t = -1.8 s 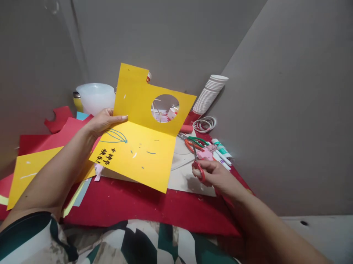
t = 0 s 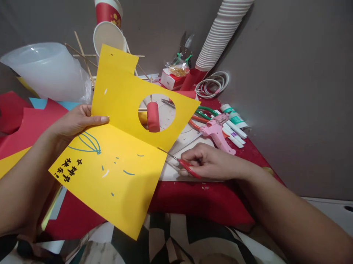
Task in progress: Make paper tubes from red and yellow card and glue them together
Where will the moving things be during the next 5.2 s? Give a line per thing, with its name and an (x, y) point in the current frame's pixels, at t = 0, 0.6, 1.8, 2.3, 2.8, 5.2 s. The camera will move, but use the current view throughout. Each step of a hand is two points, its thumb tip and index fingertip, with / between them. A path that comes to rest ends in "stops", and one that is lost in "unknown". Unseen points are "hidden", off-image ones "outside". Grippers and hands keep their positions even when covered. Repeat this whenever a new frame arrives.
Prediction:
yellow card with writing and drawing: (124, 143) (124, 146) (129, 153) (129, 154) (133, 153) (151, 107)
small red-handled scissors: (182, 162) (181, 165) (173, 169) (175, 169) (181, 170) hidden
left hand: (112, 122)/(113, 119) (114, 124)/(116, 118) (121, 130)/(124, 123) (122, 129)/(125, 123) (119, 125)/(123, 117) (128, 128)/(120, 107)
right hand: (179, 176)/(199, 172) (178, 177)/(196, 177) (174, 181)/(187, 182) (177, 184)/(190, 181) (174, 183)/(170, 175) unknown

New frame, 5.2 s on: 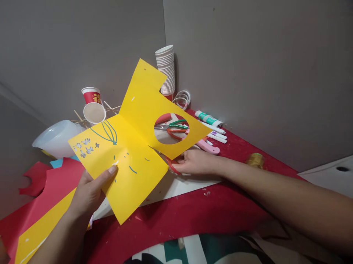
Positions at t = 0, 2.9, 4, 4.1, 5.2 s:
yellow card with writing and drawing: (132, 143) (118, 145) (164, 134) (167, 135) (120, 115)
small red-handled scissors: hidden (189, 139) (233, 119) (235, 117) (176, 165)
left hand: (116, 165)/(113, 149) (105, 160)/(110, 157) (131, 177)/(111, 145) unknown

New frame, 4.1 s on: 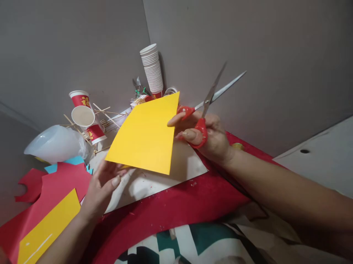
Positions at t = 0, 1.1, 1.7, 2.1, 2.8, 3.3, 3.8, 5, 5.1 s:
yellow card with writing and drawing: (146, 134) (103, 118) (115, 123) (107, 107) (152, 88) (152, 91) (147, 95) (133, 126) (134, 125)
small red-handled scissors: (201, 114) (158, 161) (158, 160) (193, 110) (198, 97) (197, 101) (192, 109) (180, 129) (180, 129)
right hand: (178, 133)/(172, 127) (155, 182)/(165, 183) (156, 180)/(166, 184) (180, 118)/(165, 121) (186, 102)/(176, 107) (184, 107)/(176, 109) (182, 112)/(173, 114) (169, 142)/(164, 134) (169, 142)/(164, 134)

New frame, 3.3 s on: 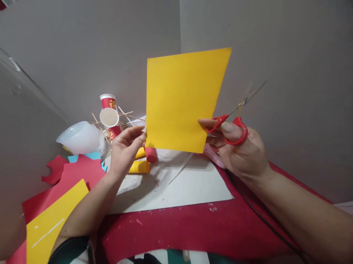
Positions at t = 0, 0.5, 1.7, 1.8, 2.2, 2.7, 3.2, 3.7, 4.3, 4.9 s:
yellow card with writing and drawing: (183, 101) (177, 104) (157, 132) (158, 132) (159, 134) (166, 128) (131, 108) (136, 112) (140, 113) (137, 111)
small red-handled scissors: (234, 117) (227, 125) (207, 144) (207, 143) (213, 131) (224, 119) (219, 127) (201, 153) (206, 146) (207, 146)
left hand: (146, 135)/(144, 128) (146, 140)/(144, 136) (119, 127)/(116, 128) (122, 129)/(120, 130) (147, 141)/(150, 139) (167, 149)/(164, 143) (134, 124)/(132, 122) (137, 126)/(132, 118) (139, 128)/(135, 119) (140, 127)/(136, 119)
right hand: (218, 122)/(206, 122) (214, 127)/(202, 126) (192, 155)/(186, 145) (191, 155)/(186, 145) (201, 137)/(189, 135) (207, 128)/(194, 125) (214, 134)/(196, 142) (197, 165)/(195, 178) (202, 155)/(201, 175) (203, 154)/(218, 167)

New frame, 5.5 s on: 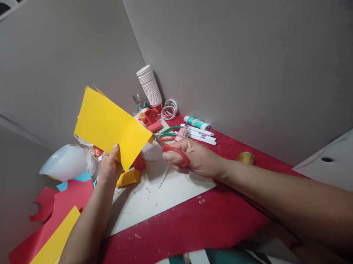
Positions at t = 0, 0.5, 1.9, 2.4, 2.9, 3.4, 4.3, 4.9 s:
yellow card with writing and drawing: (112, 127) (119, 134) (127, 134) (120, 136) (125, 138) (127, 138) (131, 140) (135, 143)
left hand: (118, 144)/(110, 133) (122, 146)/(117, 137) (127, 148)/(125, 142) (126, 146)/(119, 141) (128, 147)/(122, 140) (131, 148)/(126, 142) (137, 151)/(132, 145) (139, 153)/(136, 147)
right hand: (161, 155)/(179, 168) (159, 160)/(171, 173) (157, 157)/(175, 168) (161, 142)/(170, 166) (157, 149)/(169, 167) (159, 144)/(170, 163) (159, 142)/(171, 159) (160, 142)/(175, 158)

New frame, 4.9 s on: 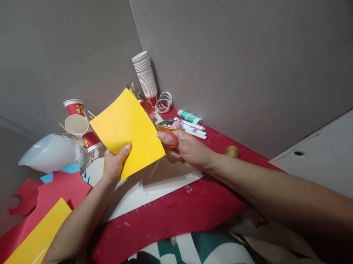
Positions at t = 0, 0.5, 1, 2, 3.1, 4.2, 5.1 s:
yellow card with writing and drawing: (127, 133) (129, 134) (134, 135) (140, 136) (52, 150) outside (54, 230)
small red-handled scissors: (164, 133) (165, 131) (168, 130) (169, 126) (178, 121) (168, 137) (208, 97)
left hand: (131, 145)/(128, 139) (132, 146)/(129, 140) (136, 148)/(131, 140) (138, 150)/(135, 143) (51, 161)/(56, 154) (66, 263)/(60, 232) (122, 177)/(117, 169)
right hand: (154, 132)/(168, 150) (157, 130)/(170, 148) (156, 130)/(168, 147) (158, 126)/(173, 142) (166, 110)/(174, 133) (152, 141)/(167, 149) (197, 90)/(189, 118)

